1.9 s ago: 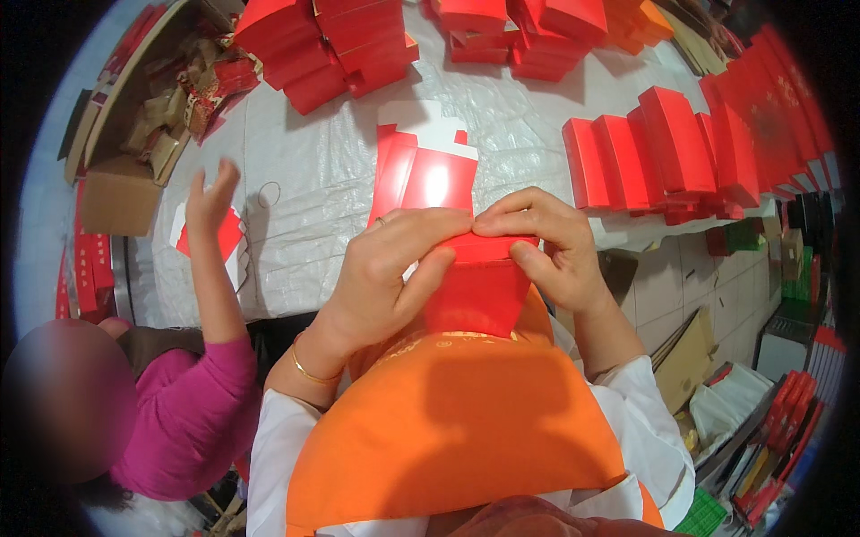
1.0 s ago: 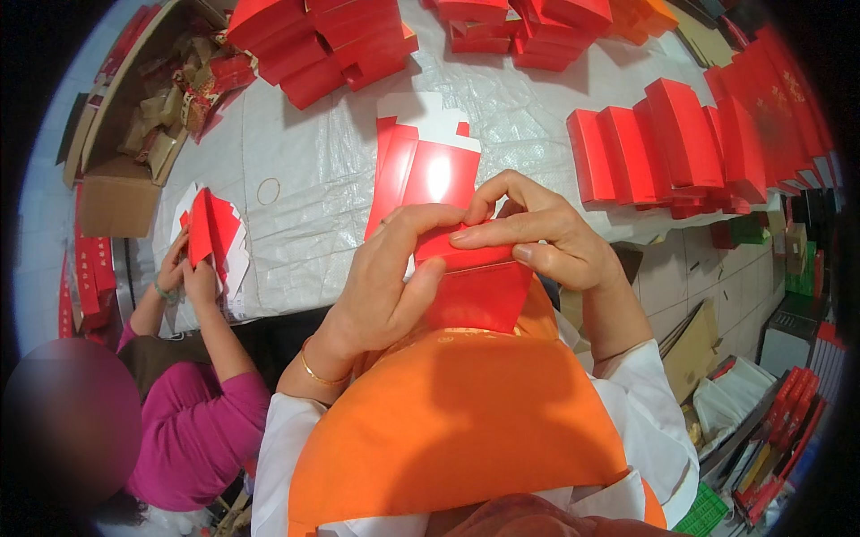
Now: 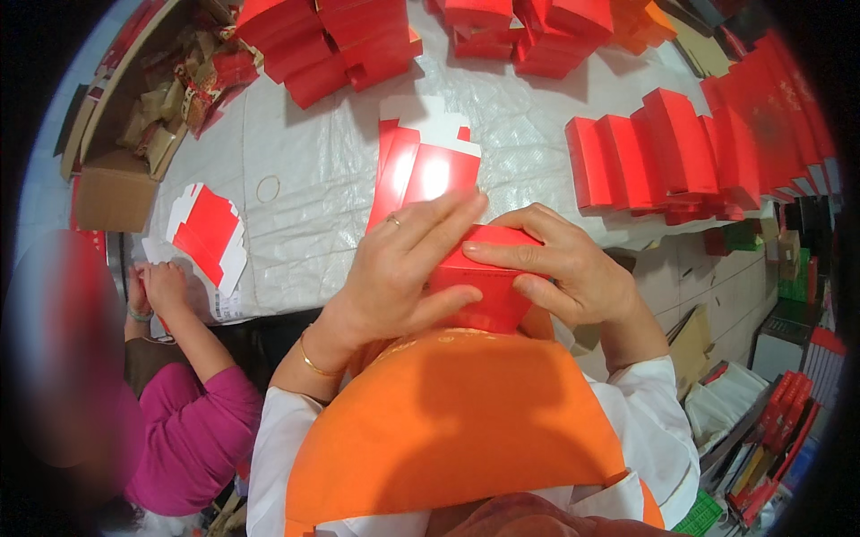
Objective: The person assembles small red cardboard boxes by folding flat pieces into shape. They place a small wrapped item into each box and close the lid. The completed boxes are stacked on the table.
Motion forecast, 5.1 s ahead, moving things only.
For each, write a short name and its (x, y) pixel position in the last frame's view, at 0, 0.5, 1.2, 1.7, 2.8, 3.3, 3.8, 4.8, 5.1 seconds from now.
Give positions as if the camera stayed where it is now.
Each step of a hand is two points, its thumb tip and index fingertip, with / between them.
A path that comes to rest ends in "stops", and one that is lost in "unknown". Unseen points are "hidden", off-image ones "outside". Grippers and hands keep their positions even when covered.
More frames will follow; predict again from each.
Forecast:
red cardboard box: (481, 278) (453, 178) (399, 200) (446, 214) hidden hidden (466, 213) (432, 190) (436, 182)
red wrapped snack packet: (234, 68) (234, 68) (234, 68) (233, 71) (331, 234) stops
gold wrapped mooncake packet: hidden hidden hidden hidden hidden (233, 48) (294, 169) stops
gold packet with red label: hidden hidden (262, 39) (262, 39) (262, 39) (262, 39) (267, 68) (278, 124) (290, 128)
left hand: (478, 291)/(475, 199) (427, 245)/(418, 247) (301, 183)/(300, 169) (245, 46)/(216, 43) (219, 29)/(204, 33) (228, 62)/(217, 52) (294, 20)/(295, 19) (279, 117)/(257, 132) (305, 130)/(277, 111)
right hand: (523, 281)/(475, 252) (508, 199)/(521, 159) (409, 183)/(407, 173) (467, 208)/(457, 206) unknown

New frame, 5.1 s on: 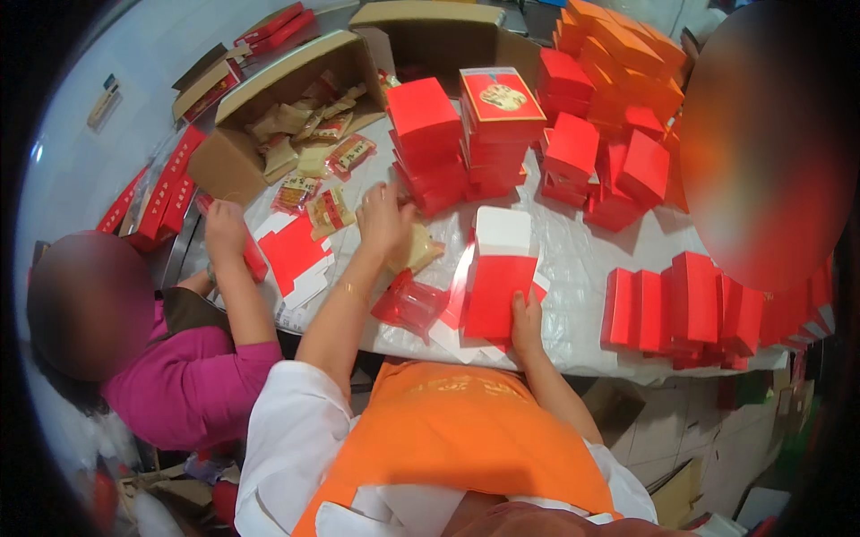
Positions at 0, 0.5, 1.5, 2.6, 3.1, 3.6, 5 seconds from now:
red cardboard box: (499, 291) (448, 310) (428, 317) (478, 327) (484, 334) (472, 333) (473, 337)
gold wrapped mooncake packet: (418, 250) (418, 250) (489, 213) hidden (487, 325) hidden hidden
gold packet with red label: (402, 204) (385, 211) stops
left hand: (412, 210)/(395, 185) (436, 301)/(419, 277) (418, 305)/(401, 280) (464, 315)/(464, 288) (463, 309)/(484, 302) (450, 297)/(467, 289) (453, 321)/(472, 304)
right hand: (515, 291)/(508, 280) (469, 306)/(467, 292) (499, 231)/(497, 201) (552, 268)/(559, 243) (505, 308)/(502, 281) (503, 302)/(486, 291) (495, 338)/(486, 306)

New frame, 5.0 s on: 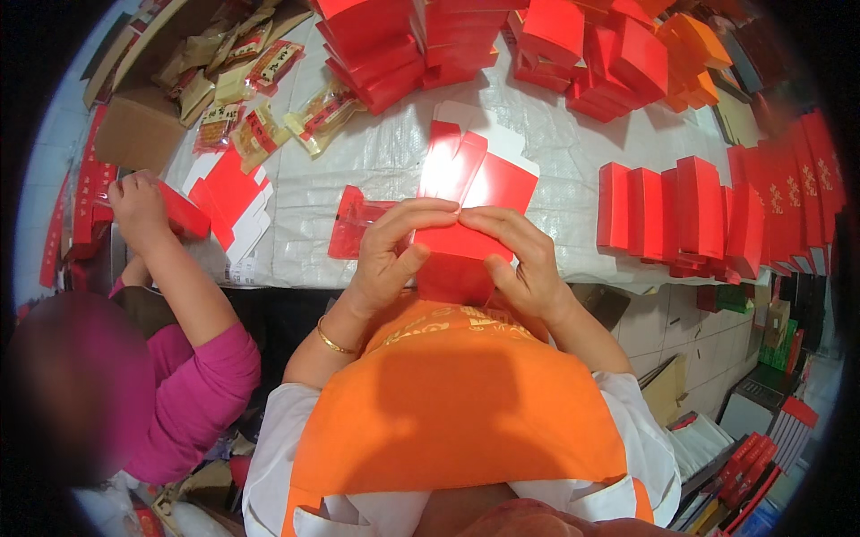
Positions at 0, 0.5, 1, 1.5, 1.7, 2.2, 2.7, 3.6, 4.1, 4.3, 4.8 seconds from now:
red cardboard box: (457, 259) (461, 259) (457, 258) (458, 257) (461, 257) (545, 224) (741, 231) (727, 211) stops
red cardboard box: (489, 177) (489, 177) (489, 177) (489, 177) (489, 177) (489, 177) (489, 177) (485, 193) (489, 215) (496, 242) (515, 242)
left hand: (431, 246)/(451, 218) (436, 234)/(452, 214) (430, 230)/(447, 219) (443, 250)/(452, 226) (451, 252)/(445, 221) (535, 175)/(527, 158) (681, 209)/(673, 150) (454, 180)/(434, 161) (460, 163)/(465, 159) (475, 185)/(482, 177) (486, 233)/(480, 208)
right hand: (485, 258)/(470, 218) (488, 245)/(479, 215) (493, 239)/(471, 221) (490, 255)/(469, 232) (484, 256)/(470, 232) (547, 268)/(586, 223) (743, 254)/(743, 249) (516, 202)/(527, 174) (559, 188)/(591, 134) (541, 205)/(526, 162) (548, 167)/(546, 146)

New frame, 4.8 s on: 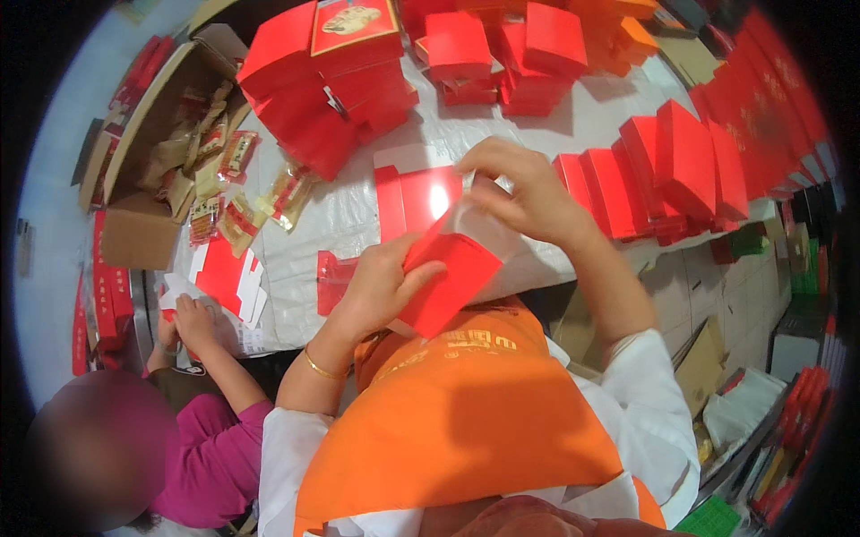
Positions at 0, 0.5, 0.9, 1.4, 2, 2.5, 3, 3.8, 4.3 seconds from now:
red cardboard box: (450, 268) (446, 248) (450, 279) (439, 266) (445, 295) (454, 308) (461, 316) (408, 232) (379, 254)
left hand: (437, 264)/(429, 242) (437, 245)/(398, 196) (416, 244)/(412, 232) (403, 212)/(399, 189) (406, 228)/(423, 221) (414, 244)/(437, 233) (456, 287)/(460, 242) (397, 267)/(377, 242) (361, 260)/(352, 241)
right hand: (474, 188)/(466, 168) (481, 216)/(485, 172) (483, 218)/(475, 199) (474, 191)/(481, 165) (480, 213)/(463, 213) (494, 236)/(465, 227) (500, 272)/(472, 250) (469, 225)/(471, 195) (450, 227)/(437, 222)

